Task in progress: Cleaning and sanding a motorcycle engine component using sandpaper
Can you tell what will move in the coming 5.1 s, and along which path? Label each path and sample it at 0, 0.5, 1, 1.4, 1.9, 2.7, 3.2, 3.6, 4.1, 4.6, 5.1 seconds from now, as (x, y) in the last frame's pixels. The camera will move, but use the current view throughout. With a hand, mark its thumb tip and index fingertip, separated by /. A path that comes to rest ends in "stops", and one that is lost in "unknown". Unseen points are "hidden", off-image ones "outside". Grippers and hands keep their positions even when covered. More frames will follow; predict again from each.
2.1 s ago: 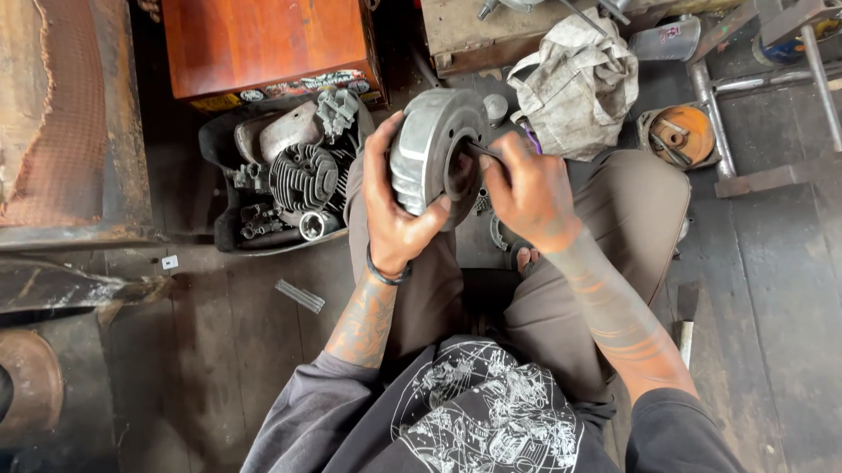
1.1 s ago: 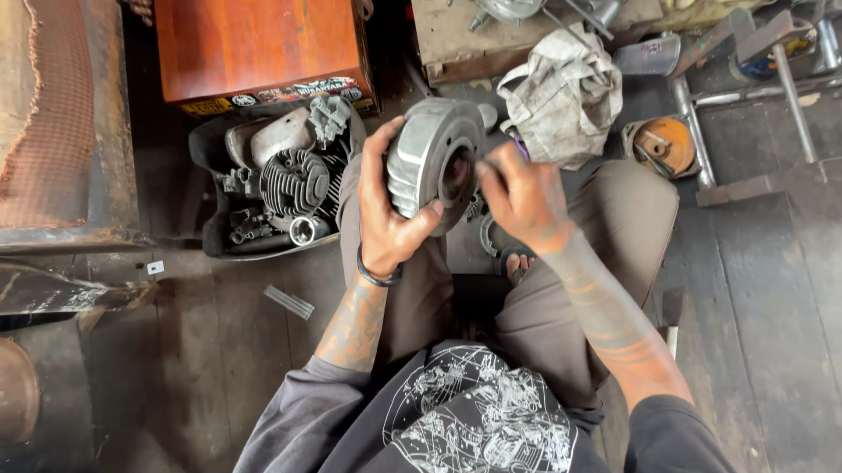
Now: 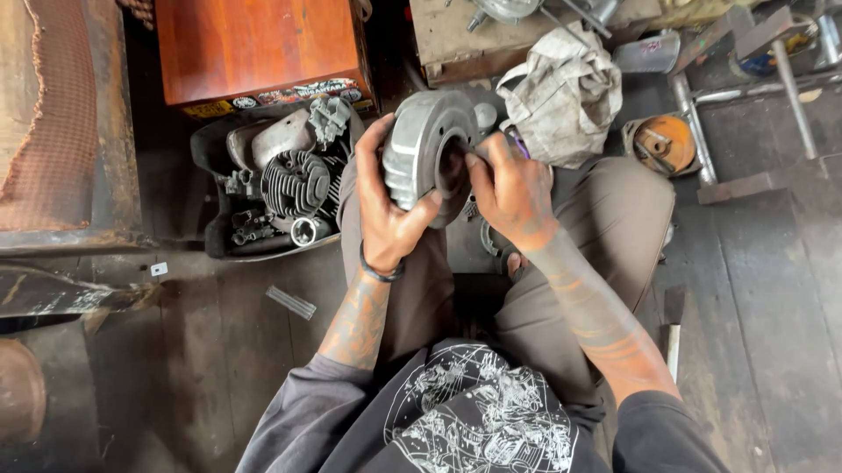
folded piece of sandpaper: (464, 152) (464, 157) (463, 158) (461, 162) (527, 149) (593, 178) (562, 163) (484, 166) (461, 171) (451, 185) (456, 192)
right hand: (464, 163)/(476, 163) (465, 168)/(473, 170) (466, 168)/(471, 170) (467, 167)/(472, 171) (535, 152)/(529, 139) (613, 164)/(579, 169) (583, 163)/(546, 144) (494, 171)/(493, 160) (467, 174)/(469, 159) (456, 191)/(441, 170) (459, 205)/(450, 178)

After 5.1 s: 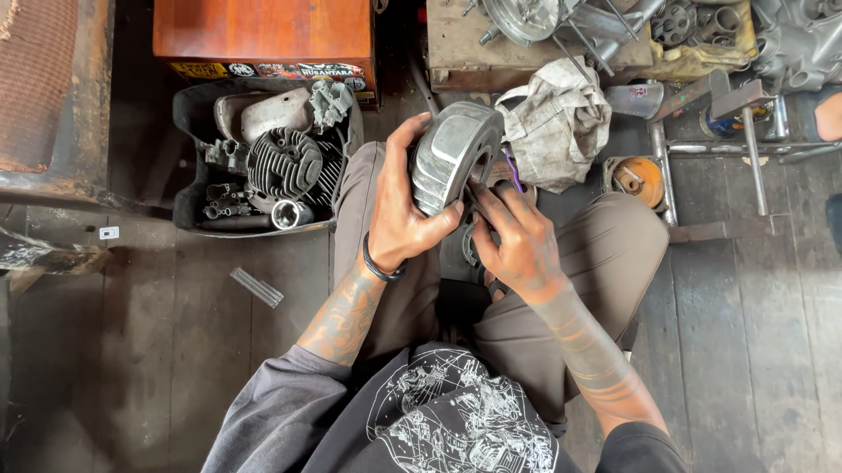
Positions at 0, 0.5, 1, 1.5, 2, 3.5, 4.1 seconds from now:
folded piece of sandpaper: (474, 196) (474, 193) (475, 191) (473, 173) (474, 189) stops
left hand: (462, 206)/(427, 121) (464, 208)/(432, 122) (463, 207)/(430, 121) (464, 201)/(433, 115) (462, 205)/(437, 120) (458, 202)/(441, 115) (458, 204)/(445, 121)
right hand: (474, 209)/(470, 181) (472, 205)/(470, 180) (477, 204)/(467, 189) (481, 188)/(467, 165) (480, 199)/(468, 188) (487, 203)/(466, 186) (490, 199)/(469, 179)

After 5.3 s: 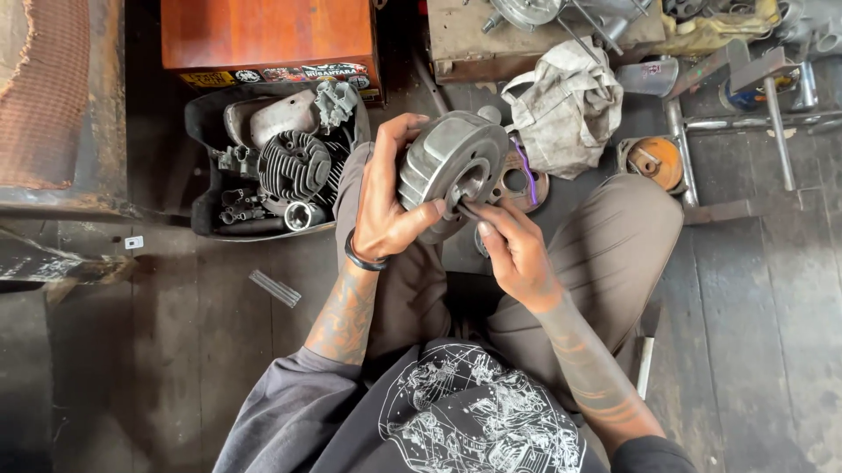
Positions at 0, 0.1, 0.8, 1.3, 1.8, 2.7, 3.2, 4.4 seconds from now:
folded piece of sandpaper: (468, 210) (469, 208) (466, 197) (470, 206) (466, 198) stops
left hand: (445, 208)/(429, 123) (446, 211)/(431, 127) (447, 212)/(432, 126) (446, 213)/(428, 128) (446, 211)/(424, 129) (440, 217)/(419, 140) stops

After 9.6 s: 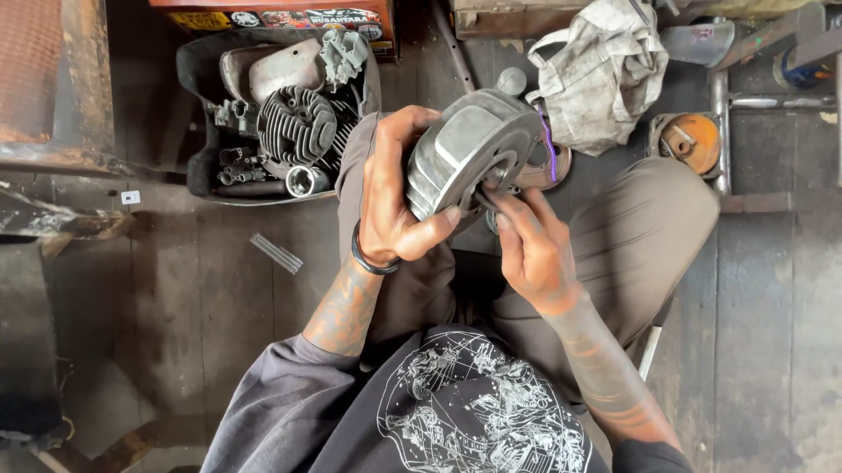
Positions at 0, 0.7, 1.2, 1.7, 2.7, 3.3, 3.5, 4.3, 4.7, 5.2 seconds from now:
folded piece of sandpaper: (485, 198) (489, 168) (488, 187) (483, 186) (479, 177) (481, 181) (479, 195) (481, 181) (480, 191) (483, 183)
right hand: (502, 209)/(481, 183) (501, 195)/(490, 166) (499, 203)/(489, 175) (495, 207)/(485, 175) (492, 202)/(481, 173) (493, 205)/(482, 176) (493, 212)/(480, 182) (493, 199)/(484, 171) stops

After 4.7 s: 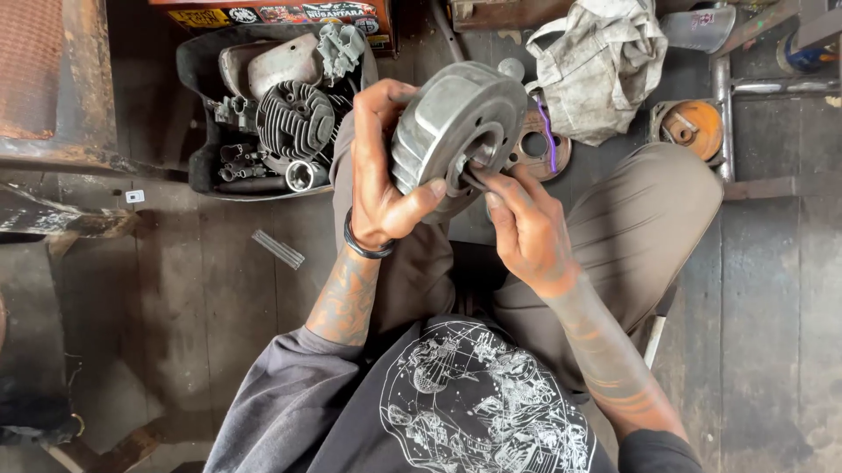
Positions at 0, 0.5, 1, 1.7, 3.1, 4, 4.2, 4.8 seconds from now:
finned metal cylinder head: (459, 131) (466, 136) (465, 132) (466, 138) (421, 133) (430, 127) (435, 127) (439, 128)
folded piece of sandpaper: (474, 177) (477, 170) (480, 158) (476, 170) (588, 147) (576, 158) (576, 162) (565, 165)
left hand: (440, 187)/(411, 90) (439, 189)/(415, 90) (442, 194)/(421, 94) (440, 190)/(417, 91) (387, 176)/(331, 84) (405, 167)/(348, 75) (415, 169)/(359, 76) (421, 171)/(365, 78)
right hand: (491, 192)/(479, 163) (488, 189)/(477, 160) (494, 185)/(479, 158) (492, 188)/(478, 161) (613, 147)/(600, 169) (579, 168)/(574, 168) (575, 169)/(570, 169) (561, 172)/(566, 173)

